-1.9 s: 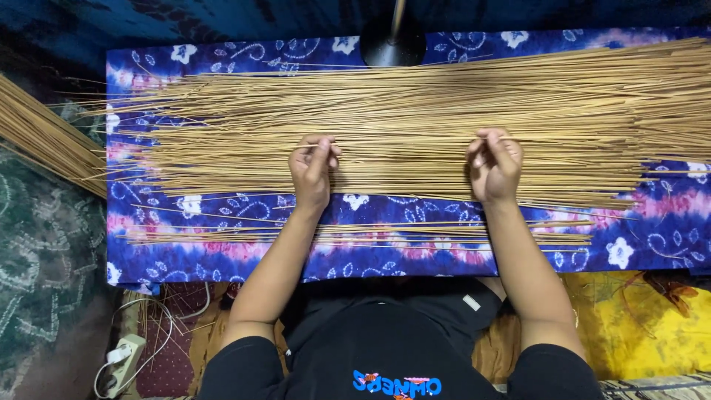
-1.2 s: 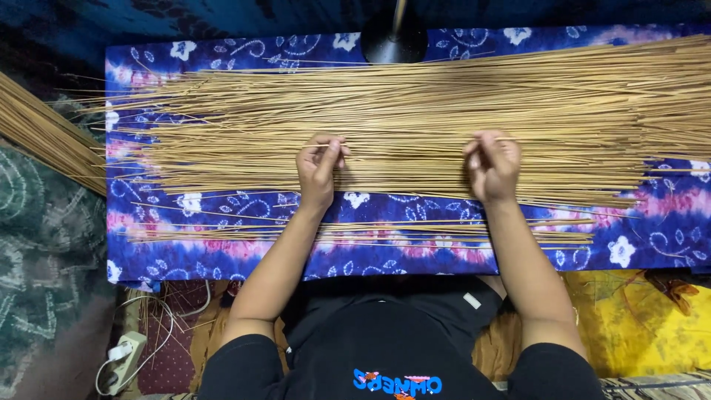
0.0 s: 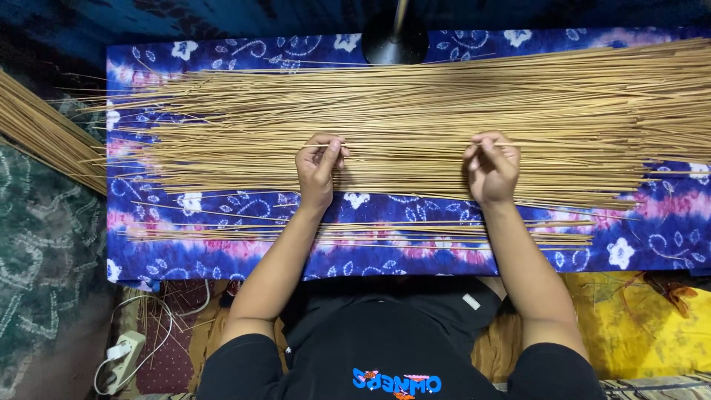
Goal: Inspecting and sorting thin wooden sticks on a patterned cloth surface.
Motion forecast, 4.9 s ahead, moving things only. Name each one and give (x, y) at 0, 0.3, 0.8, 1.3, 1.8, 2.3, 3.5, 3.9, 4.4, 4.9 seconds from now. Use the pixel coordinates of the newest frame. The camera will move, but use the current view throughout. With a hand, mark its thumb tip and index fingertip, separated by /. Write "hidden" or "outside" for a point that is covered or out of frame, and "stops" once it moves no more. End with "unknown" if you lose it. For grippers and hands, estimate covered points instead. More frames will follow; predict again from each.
left hand: (337, 141)/(344, 140) (342, 143)/(348, 143) (352, 145)/(357, 144) (340, 141)/(346, 142) (335, 140)/(343, 140) (327, 138)/(333, 138) (334, 143)/(345, 144) (337, 143)/(349, 144) (324, 139)/(337, 139) (318, 137)/(330, 138)
right hand: (487, 141)/(475, 140) (484, 142)/(472, 141) (471, 147)/(458, 146) (476, 145)/(459, 146) (476, 145)/(457, 146) (496, 139)/(476, 141) (492, 137)/(470, 143) (484, 139)/(462, 144) (506, 134)/(483, 138) (513, 133)/(490, 136)

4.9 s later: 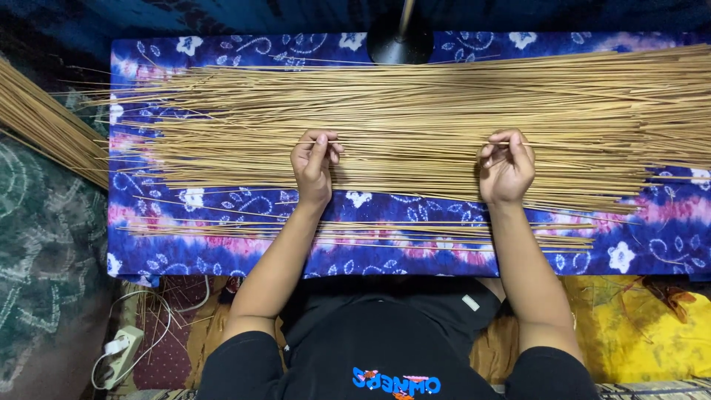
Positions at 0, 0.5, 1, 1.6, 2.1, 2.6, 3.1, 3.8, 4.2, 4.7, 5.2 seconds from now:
left hand: (322, 136)/(334, 136) (317, 134)/(328, 135) (322, 135)/(335, 135) (335, 137)/(345, 138) (335, 137)/(345, 139) (332, 135)/(344, 136) (350, 141)/(357, 142) (347, 142)/(357, 141) (348, 143)/(360, 144) (351, 145)/(361, 145) (340, 141)/(353, 141)
right hand: (517, 135)/(494, 137) (518, 135)/(493, 135) (524, 134)/(491, 135) (500, 134)/(470, 140) (503, 135)/(472, 140) (506, 138)/(486, 136) (462, 149)/(446, 146) (488, 143)/(466, 140) (471, 147)/(448, 143) (468, 143)/(453, 142) (483, 138)/(471, 140)

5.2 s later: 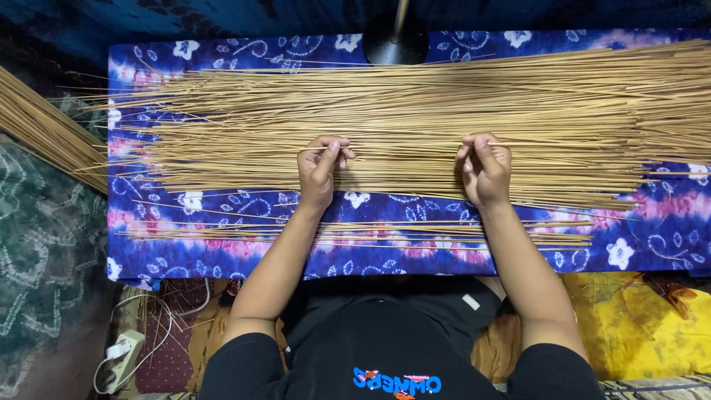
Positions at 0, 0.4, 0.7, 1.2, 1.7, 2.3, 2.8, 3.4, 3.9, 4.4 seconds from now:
thin wooden stick: (355, 147) (356, 146) (353, 145) (351, 144) (351, 146) (349, 147) (349, 148) (349, 146) (344, 146) (330, 144)
left hand: (337, 142)/(349, 142) (335, 140)/(347, 141) (330, 140)/(342, 140) (326, 138)/(338, 138) (331, 139)/(344, 140) (322, 137)/(335, 139) (321, 137)/(333, 140) stops
right hand: (479, 137)/(467, 139) (481, 137)/(467, 139) (513, 134)/(497, 135) (485, 147)/(480, 139) (474, 149)/(481, 143) (460, 153)/(477, 156) (458, 153)/(477, 155) (458, 154)/(479, 156) (457, 157)/(469, 157) (467, 148)/(481, 153)

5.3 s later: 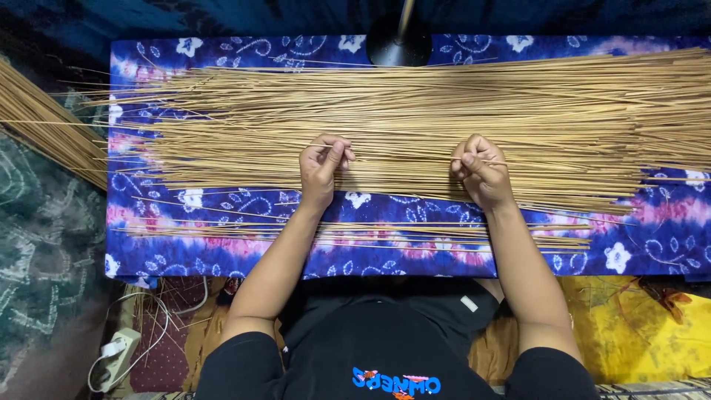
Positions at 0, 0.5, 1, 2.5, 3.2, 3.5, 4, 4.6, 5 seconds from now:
thin wooden stick: (328, 146) (328, 146) (342, 148) (351, 142) stops
right hand: (463, 153)/(476, 159) (477, 142)/(471, 143) (483, 146)/(466, 142) (504, 145)/(489, 142) (493, 145)/(476, 141) (510, 144)/(490, 141) (507, 140)/(488, 137) (483, 147)/(464, 147) (499, 140)/(478, 140)

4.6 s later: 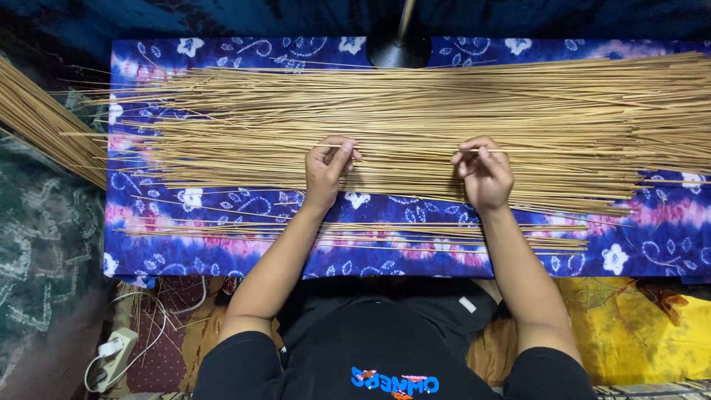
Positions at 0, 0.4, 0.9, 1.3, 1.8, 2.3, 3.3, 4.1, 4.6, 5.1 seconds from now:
right hand: (483, 149)/(464, 148) (498, 141)/(478, 141) (495, 141)/(476, 142) (498, 143)/(478, 142) (495, 142)/(476, 142) (511, 141)/(484, 138) (513, 137)/(493, 134) (487, 146)/(465, 144) (502, 143)/(474, 141) (498, 143)/(472, 143)

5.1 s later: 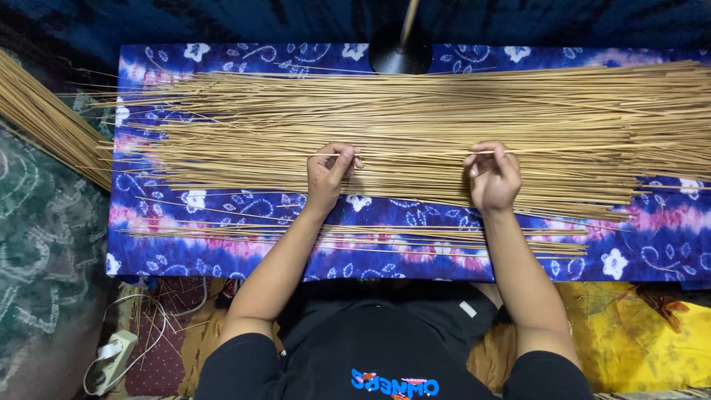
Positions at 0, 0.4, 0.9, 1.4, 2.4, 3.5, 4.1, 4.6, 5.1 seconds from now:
thin wooden stick: (360, 153) (361, 153) (357, 153) (357, 153) (349, 153) (339, 148) (338, 143) (337, 147) (342, 154)
left hand: (352, 148)/(360, 151) (353, 148)/(362, 151) (348, 145)/(357, 149) (347, 145)/(356, 150) (349, 146)/(357, 150) (340, 141)/(349, 145) (327, 136)/(336, 138) (333, 140)/(342, 142) (350, 148)/(358, 149)
right hand: (499, 148)/(473, 147) (491, 149)/(465, 147) (504, 147)/(475, 144) (509, 144)/(480, 143) (475, 151)/(457, 150) (501, 144)/(476, 144) (528, 138)/(506, 135) (517, 142)/(501, 142) (498, 144)/(480, 145)

